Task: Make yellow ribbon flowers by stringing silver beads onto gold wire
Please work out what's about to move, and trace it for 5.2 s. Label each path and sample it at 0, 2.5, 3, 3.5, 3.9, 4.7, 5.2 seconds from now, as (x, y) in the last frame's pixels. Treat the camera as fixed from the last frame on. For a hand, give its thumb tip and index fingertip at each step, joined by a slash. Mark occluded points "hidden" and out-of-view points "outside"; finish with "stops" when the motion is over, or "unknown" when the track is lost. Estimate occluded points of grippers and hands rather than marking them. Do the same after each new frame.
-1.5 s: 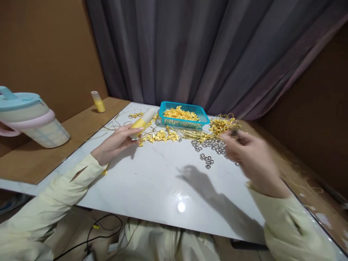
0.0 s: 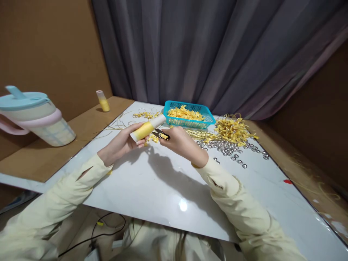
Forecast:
yellow thread spool: (148, 128) (84, 114) stops
small black thread snips: (161, 135) (282, 157) (284, 159) (284, 159) (284, 159) hidden hidden
thin strand of yellow thread: hidden hidden hidden hidden (158, 141) (173, 114) (212, 115)
right hand: (162, 139)/(164, 142) (285, 153)/(292, 155) outside (158, 147)/(159, 143) (159, 144)/(163, 144) (209, 103)/(202, 99) (201, 105)/(199, 100)

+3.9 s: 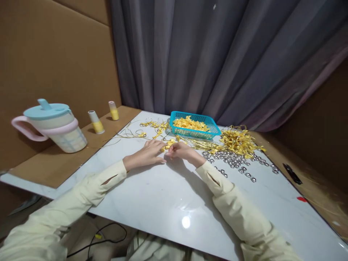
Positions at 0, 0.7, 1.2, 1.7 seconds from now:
thin strand of yellow thread: (165, 151) (183, 126) (222, 130) (228, 141)
left hand: (167, 159)/(168, 146) (155, 133)/(150, 138) (248, 142)/(248, 152) (217, 146)/(216, 167)
right hand: (166, 154)/(170, 154) (219, 119)/(211, 115) (212, 121)/(209, 116) (246, 140)/(240, 128)

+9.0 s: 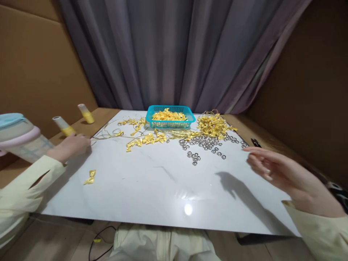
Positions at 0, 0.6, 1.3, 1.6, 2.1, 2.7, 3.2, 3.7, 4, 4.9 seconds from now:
thin strand of yellow thread: (169, 147) (233, 184) (224, 180) (225, 190) (226, 195) (226, 198) (229, 201) (227, 201) (213, 200) (176, 146)
left hand: (93, 144)/(86, 149) (246, 182)/(223, 196) (231, 178)/(216, 186) (230, 188)/(216, 195) (234, 195)/(218, 203) (232, 196)/(216, 203) (226, 205)/(226, 214) (227, 201)/(225, 210) (213, 203)/(212, 206) (176, 145)/(178, 153)
right hand: (251, 149)/(244, 151) (218, 166)/(211, 167) (230, 187)/(227, 173) (224, 193)/(225, 202) (230, 194)/(229, 206) (228, 197)/(231, 212) (232, 193)/(238, 218) (229, 199)/(230, 213) (216, 197)/(220, 212) (183, 179)/(186, 197)

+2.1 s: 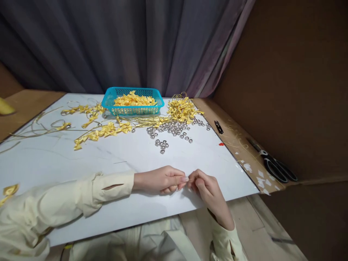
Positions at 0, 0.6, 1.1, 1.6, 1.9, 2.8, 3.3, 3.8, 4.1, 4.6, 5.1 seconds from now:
thin strand of yellow thread: (188, 179) (188, 182) (191, 183) (189, 184) (175, 187) (131, 137) (104, 107) (104, 107) (107, 110) (113, 116) (130, 142)
left hand: (193, 179)/(179, 188) (192, 180)/(178, 189) (187, 188)/(188, 195) (188, 184)/(187, 191) (174, 191)/(175, 192) (129, 135)/(134, 145) (102, 100)/(111, 111) (102, 101)/(111, 112) (107, 106)/(115, 117) (114, 114)/(122, 124) (134, 140)/(136, 151)
right hand: (192, 177)/(191, 187) (190, 180)/(192, 192) (193, 176)/(198, 196) (190, 182)/(191, 194) (178, 183)/(181, 196) (141, 174)/(147, 191) (98, 198)/(113, 168) (141, 205)/(135, 194) (129, 227)/(129, 189) (157, 212)/(137, 205) (151, 223)/(139, 225)

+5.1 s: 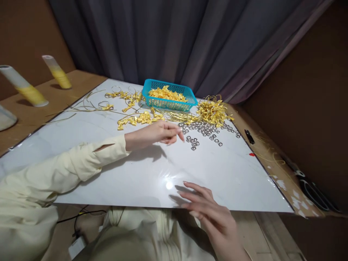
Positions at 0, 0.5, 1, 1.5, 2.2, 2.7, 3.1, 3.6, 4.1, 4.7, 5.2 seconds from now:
thin strand of yellow thread: (179, 132) (192, 174) (191, 170) (179, 146) stops
thin sewing needle: hidden (198, 187) (192, 175) (189, 145) (181, 146) stops
left hand: (184, 131)/(183, 142) (196, 173)/(191, 184) (193, 168)/(188, 179) (179, 145)/(177, 148) (176, 145)/(173, 147) stops
right hand: (193, 211)/(184, 209) (201, 187)/(201, 188) (195, 175)/(190, 176) (191, 143)/(192, 145) (184, 145)/(183, 147) stops

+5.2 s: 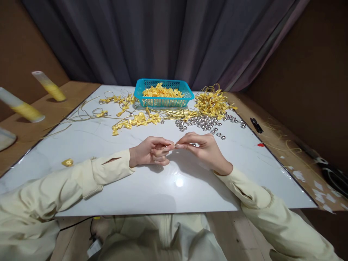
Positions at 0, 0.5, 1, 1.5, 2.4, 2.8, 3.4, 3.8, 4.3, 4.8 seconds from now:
left hand: (172, 145)/(165, 150) (172, 145)/(164, 151) (171, 145)/(164, 151) (171, 145)/(165, 151) (170, 144)/(166, 151) (171, 146)/(166, 151) (173, 147)/(174, 154) (172, 145)/(175, 151) (172, 143)/(169, 150) (171, 143)/(161, 147)

